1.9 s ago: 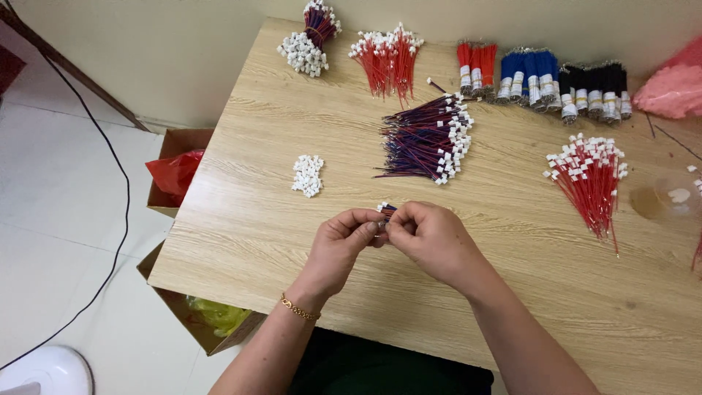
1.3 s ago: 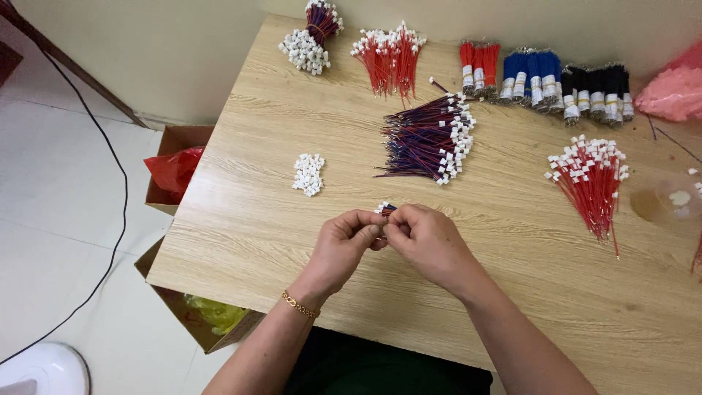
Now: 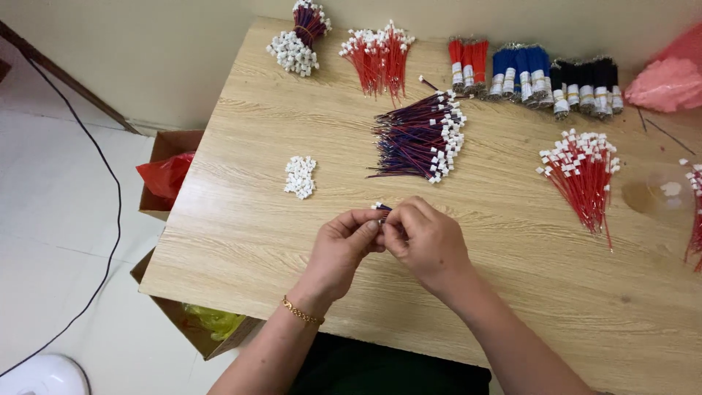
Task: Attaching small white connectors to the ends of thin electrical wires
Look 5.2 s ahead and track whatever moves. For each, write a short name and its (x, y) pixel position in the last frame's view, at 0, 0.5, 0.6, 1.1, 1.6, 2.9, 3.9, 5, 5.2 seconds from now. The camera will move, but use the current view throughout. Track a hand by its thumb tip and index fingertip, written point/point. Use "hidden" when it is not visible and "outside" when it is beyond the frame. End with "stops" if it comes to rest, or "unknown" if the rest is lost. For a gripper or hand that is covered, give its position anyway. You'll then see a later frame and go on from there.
red and blue wire pair: (385, 222) (405, 207) hidden hidden hidden hidden hidden hidden hidden
red and blue wire pair: (399, 174) (399, 174) (400, 169) (412, 164) (397, 206) (370, 215) (362, 213) (361, 225) (368, 223)
small white connector: (380, 222) (374, 201) hidden hidden hidden hidden hidden hidden hidden
left hand: (376, 222)/(383, 215) (367, 213)/(371, 202) (367, 214)/(369, 201) (372, 190)/(372, 165) (393, 210)/(399, 210) (360, 213)/(364, 210) (303, 203)/(292, 196) (307, 198)/(303, 195) (310, 197)/(306, 194)
right hand: (389, 222)/(393, 226) (429, 185)/(436, 176) (424, 183)/(431, 174) (451, 168)/(456, 156) (417, 208)/(407, 198) (374, 225)/(378, 226) (367, 222)/(365, 219) (366, 232)/(363, 229) (370, 230)/(368, 228)

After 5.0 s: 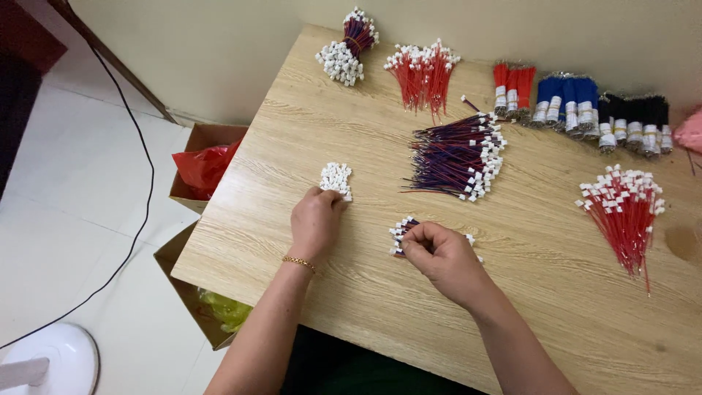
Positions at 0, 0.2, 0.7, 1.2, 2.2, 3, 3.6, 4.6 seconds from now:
red and blue wire pair: (401, 239) (410, 238) (417, 233) (414, 233) (407, 241) (418, 234) (440, 226) hidden
red and blue wire pair: hidden hidden hidden hidden hidden (442, 192) (438, 187) (447, 213)
left hand: (344, 205)/(340, 201) (349, 205)/(344, 201) (398, 220)/(406, 217) (395, 223)/(403, 222) (396, 223)/(403, 220) (404, 228)/(410, 223) (403, 228)/(402, 218) (451, 214)/(455, 214)
right hand: (406, 246)/(402, 244) (411, 245)/(409, 243) (421, 239)/(422, 240) (416, 240)/(417, 242) (415, 249)/(415, 243) (423, 238)/(426, 241) (473, 194)/(476, 185) (453, 225)/(458, 206)

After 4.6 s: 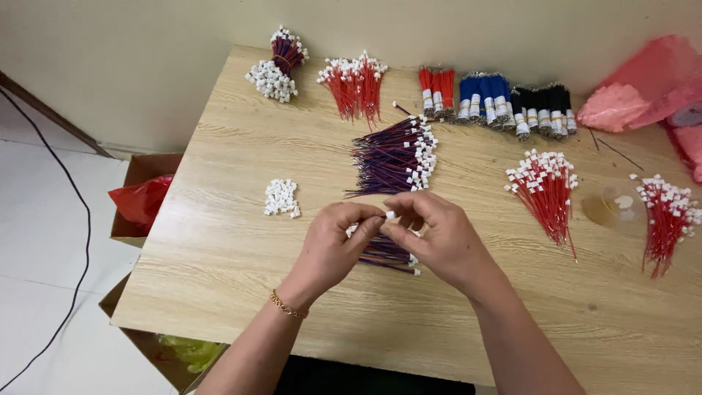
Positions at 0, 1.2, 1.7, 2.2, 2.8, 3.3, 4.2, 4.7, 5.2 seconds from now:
red and blue wire pair: (381, 217) (349, 242) (352, 241) (344, 241) (344, 239) (353, 249) stops
left hand: (385, 218)/(389, 217) (335, 238)/(343, 241) (341, 245)/(343, 243) (298, 227)/(288, 217) (297, 223)/(295, 214) (334, 241)/(340, 231) (346, 247)/(350, 238) stops
right hand: (387, 228)/(389, 209) (360, 251)/(360, 252) (360, 246)/(357, 233) (349, 247)/(348, 245) (347, 247)/(347, 246) (358, 258)/(361, 259) (362, 254)/(365, 258) stops

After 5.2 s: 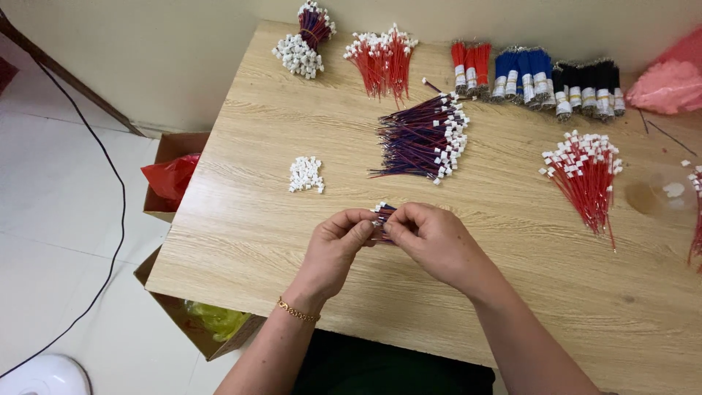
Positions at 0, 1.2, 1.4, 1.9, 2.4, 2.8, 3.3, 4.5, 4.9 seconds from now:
red and blue wire pair: (383, 226) (386, 221) (390, 220) (393, 219) (412, 215) hidden hidden hidden hidden
red and blue wire pair: hidden hidden hidden (406, 171) (406, 171) (406, 171) (422, 197) (393, 224) (391, 221)
left hand: (371, 223)/(377, 216) (375, 213)/(381, 208) (376, 216)/(382, 210) (386, 217)/(390, 210) (377, 222)/(376, 214) (372, 215)/(372, 202) (427, 209)/(423, 176) (384, 222)/(390, 223) (378, 221)/(384, 218)
right hand: (390, 228)/(388, 234) (389, 225)/(387, 225) (392, 227)/(396, 230) (397, 222)/(402, 226) (439, 188)/(446, 182) (437, 184)/(443, 181) (436, 204)/(432, 176) (403, 229)/(400, 230) (400, 228)/(399, 231)

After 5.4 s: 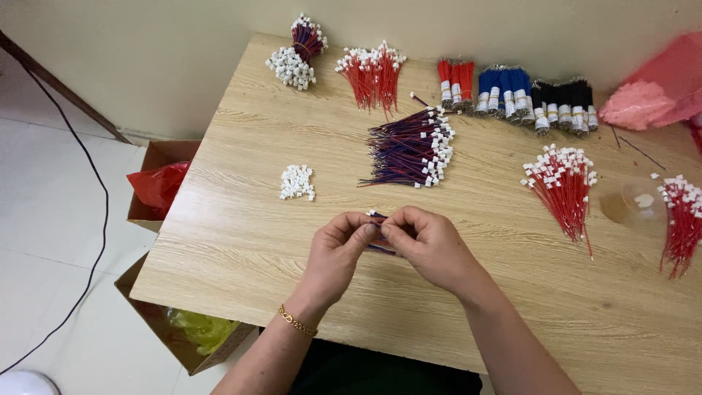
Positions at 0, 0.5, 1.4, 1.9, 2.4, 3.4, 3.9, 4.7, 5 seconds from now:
red and blue wire pair: (380, 226) (380, 221) (365, 221) (356, 220) (362, 227) (377, 238) stops
small white connector: hidden hidden hidden hidden (343, 214) (370, 234) (369, 235) (363, 234) (364, 234)
left hand: (375, 225)/(379, 223) (376, 219)/(377, 221) (334, 218)/(318, 204) (314, 201)/(309, 200) (337, 216)/(340, 211) (366, 234)/(370, 233) (364, 233)/(368, 235) (356, 231)/(364, 226) (357, 230)/(363, 227)
right hand: (386, 231)/(385, 233) (387, 229)/(386, 230) (370, 227)/(369, 228) (362, 226)/(362, 226) (368, 231)/(368, 231) (382, 242)/(384, 245) (381, 240)/(383, 243) (380, 244)/(381, 246) (378, 247)/(380, 249)

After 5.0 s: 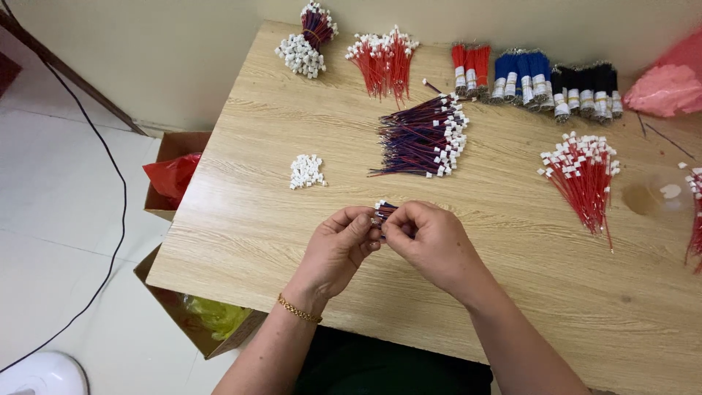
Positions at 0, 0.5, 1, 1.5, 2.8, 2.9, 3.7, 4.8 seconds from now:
red and blue wire pair: (381, 225) (382, 224) (383, 219) (383, 224) (413, 206) hidden hidden hidden
red and blue wire pair: hidden hidden hidden (401, 173) (401, 173) (402, 169) (411, 190) (372, 223)
small white connector: (372, 219) (373, 218) (377, 216) (373, 218) (385, 199) hidden hidden hidden
left hand: (365, 216)/(372, 213) (368, 216)/(375, 213) (371, 213)/(378, 210) (366, 215)/(376, 211) (380, 207)/(380, 200) (376, 207)/(376, 195) (414, 195)/(412, 171) (367, 233)/(371, 231)
right hand: (386, 232)/(388, 235) (388, 227)/(393, 231) (387, 220)/(387, 224) (388, 227)/(392, 229) (441, 183)/(442, 178) (438, 180)/(439, 173) (426, 191)/(428, 186) (379, 231)/(376, 228)

